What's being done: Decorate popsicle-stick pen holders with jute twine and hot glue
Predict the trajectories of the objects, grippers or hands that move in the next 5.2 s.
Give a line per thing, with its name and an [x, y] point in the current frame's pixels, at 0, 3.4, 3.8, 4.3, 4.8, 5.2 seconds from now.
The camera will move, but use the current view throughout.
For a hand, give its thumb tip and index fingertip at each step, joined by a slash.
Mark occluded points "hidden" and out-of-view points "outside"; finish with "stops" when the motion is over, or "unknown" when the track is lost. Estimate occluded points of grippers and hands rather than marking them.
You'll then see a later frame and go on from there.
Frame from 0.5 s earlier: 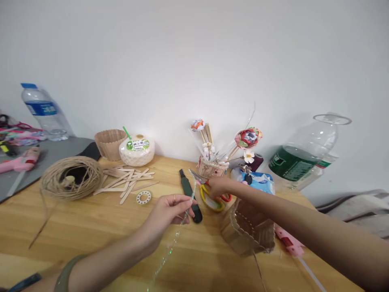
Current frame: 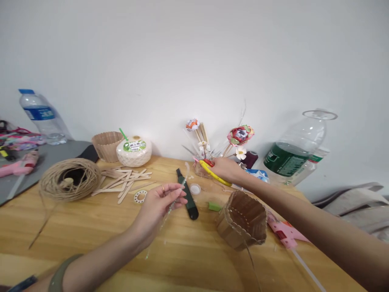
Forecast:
scissors with red and yellow handles: [205, 166] [280, 191] [282, 191] [292, 194] stops
popsicle-stick pen holder with twine trim: [242, 220] [242, 220] [242, 220] [242, 220] [253, 241] [252, 264]
short iridescent ribbon piece: [182, 182] hidden hidden outside outside [260, 251]
long iridescent ribbon strand: [161, 227] hidden hidden [154, 201] stops
braided jute twine: [248, 250] [248, 250] [248, 250] [248, 250] [264, 286] outside
left hand: [186, 190]/[182, 188] [196, 174]/[196, 169] [196, 194]/[197, 195] outside [244, 247]/[257, 255] [256, 263]/[253, 246]
right hand: [204, 170]/[210, 170] [278, 192]/[276, 186] [291, 186]/[290, 185] unknown

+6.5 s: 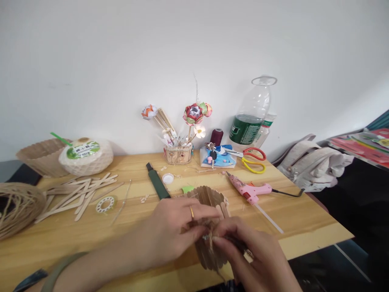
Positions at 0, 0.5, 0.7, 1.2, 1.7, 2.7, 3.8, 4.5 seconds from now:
popsicle-stick pen holder with twine trim: [210, 227] [209, 225] [209, 224] [207, 222] [206, 223] [203, 215] [219, 193] [220, 190]
pink hot glue gun: [249, 191] [249, 191] [249, 191] [249, 191] [249, 191] [248, 191] [282, 212] [262, 215]
short iridescent ribbon piece: [210, 236] [216, 221] [214, 218] [209, 218] [209, 220] hidden hidden hidden
braided jute twine: [213, 258] [209, 251] [207, 250] [199, 248] [202, 247] [195, 241] [222, 222] [223, 220]
left hand: [208, 223]/[222, 222] [195, 218]/[201, 229] [193, 218]/[197, 227] [192, 218]/[194, 228] [196, 216]/[197, 224] [186, 206]/[186, 214] [214, 202]/[212, 198] [217, 203]/[216, 203]
right hand: [215, 235]/[216, 249] [227, 226]/[223, 232] [225, 221]/[220, 227] [220, 216]/[214, 226] [223, 223]/[216, 229] [268, 190]/[253, 185] [275, 224]/[260, 208] [262, 207]/[259, 217]

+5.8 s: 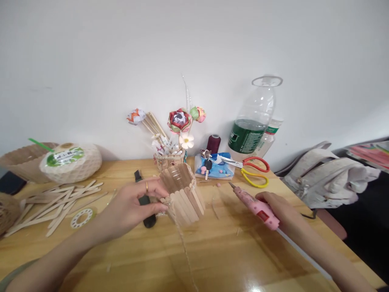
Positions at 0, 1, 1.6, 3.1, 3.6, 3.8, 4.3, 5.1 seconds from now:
popsicle-stick pen holder with twine trim: [182, 195] [174, 240] [173, 242] [172, 238] stops
pink hot glue gun: [258, 208] [244, 210] stops
short iridescent ribbon piece: hidden [218, 192] [185, 237] hidden [180, 246] [180, 246] [182, 242] [173, 247]
braided jute twine: [184, 243] [173, 277] [171, 281] [169, 274] [170, 273] [170, 272] [167, 274] [163, 278]
left hand: [167, 203]/[166, 202] [156, 244]/[160, 236] [155, 244]/[162, 235] [157, 246]/[173, 233] [157, 246]/[173, 234] [157, 247]/[173, 233] [156, 250]/[173, 241] [164, 261]/[177, 252]
right hand: [250, 202]/[248, 196] [224, 201]/[225, 205] [202, 262]/[192, 261] unknown

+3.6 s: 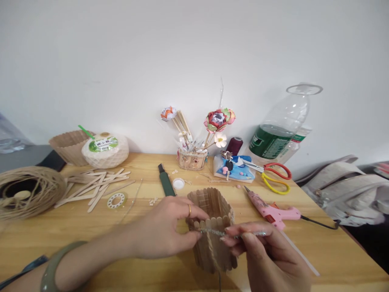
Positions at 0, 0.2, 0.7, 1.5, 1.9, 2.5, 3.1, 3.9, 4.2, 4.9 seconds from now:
popsicle-stick pen holder with twine trim: [213, 228] [213, 227] [212, 228] [215, 229] [215, 229] [215, 230] [213, 229] [212, 230] [211, 228] [208, 239]
short iridescent ribbon piece: [228, 235] [228, 235] [228, 232] [218, 236] [218, 236] [219, 240] [216, 238] [214, 238] [213, 235] [211, 226]
braided jute twine: [214, 258] [214, 257] [213, 258] [213, 260] [212, 258] [213, 261] [213, 260] [221, 267] [221, 266] [222, 279]
left hand: [200, 233]/[212, 225] [200, 234]/[212, 225] [200, 237]/[214, 232] [212, 247]/[221, 240] [212, 245]/[214, 241] [211, 246]/[215, 240] [208, 246]/[211, 240] [202, 237]/[204, 241] [202, 233]/[204, 243] [200, 231]/[210, 238]
right hand: [243, 227]/[238, 234] [242, 227]/[236, 234] [242, 226]/[238, 230] [236, 248]/[221, 241] [232, 240]/[223, 239] [239, 246]/[226, 247] [232, 246]/[224, 246] [232, 246]/[221, 245] [231, 239]/[221, 240] [228, 227]/[221, 228]

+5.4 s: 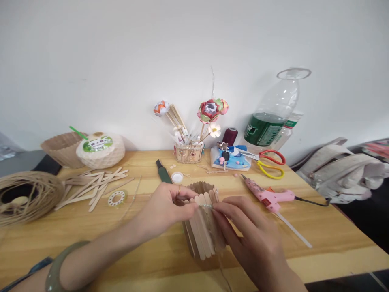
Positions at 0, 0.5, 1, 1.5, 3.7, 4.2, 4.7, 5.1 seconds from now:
popsicle-stick pen holder with twine trim: [204, 221] [203, 222] [203, 222] [202, 227] [183, 205] [179, 203] [178, 198] [179, 203]
short iridescent ribbon piece: [207, 207] [204, 204] [207, 205] [204, 202] [199, 183] [182, 185] [181, 181] [181, 187]
braided jute twine: [218, 253] [220, 253] [262, 235] [231, 240] [190, 195] [202, 214] [218, 239] [236, 268]
left hand: [199, 205]/[202, 212] [199, 204]/[204, 217] [197, 205]/[200, 215] [199, 203]/[206, 210] [178, 187]/[192, 186] [178, 186]/[192, 183] [173, 183]/[180, 188] [172, 187]/[180, 195]
right hand: [222, 209]/[213, 210] [213, 207]/[210, 207] [226, 220]/[204, 211] [229, 213]/[209, 209] [210, 244]/[187, 227] [191, 188]/[181, 181] unknown

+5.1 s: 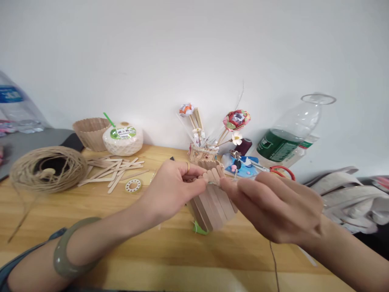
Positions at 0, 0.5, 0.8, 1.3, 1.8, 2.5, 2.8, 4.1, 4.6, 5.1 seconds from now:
popsicle-stick pen holder with twine trim: [211, 197] [204, 179] [210, 180] [224, 212] [221, 200] [231, 219] [226, 223] [220, 216] [222, 200] [222, 198]
short iridescent ribbon piece: [214, 183] [218, 183] [241, 186] [246, 193] [227, 180] [232, 183] [228, 188] [234, 194] [229, 193] [232, 186]
braided jute twine: [272, 255] [265, 247] [268, 239] [267, 244] [258, 233] [263, 212] [263, 223] hidden hidden hidden
left hand: [204, 182]/[209, 191] [206, 182]/[208, 198] [204, 180]/[204, 197] [212, 187]/[218, 191] [210, 184]/[217, 194] [218, 185]/[224, 190] [220, 177]/[227, 189] [221, 190]/[230, 191] [221, 190]/[230, 191] [232, 195]/[228, 199]
right hand: [238, 187]/[225, 186] [227, 177]/[230, 195] [236, 176]/[230, 180] [243, 184]/[226, 187] [231, 170]/[243, 196] [240, 169]/[246, 190] [242, 175]/[248, 196] [238, 191]/[243, 208] [237, 192]/[240, 208] [233, 186]/[240, 205]

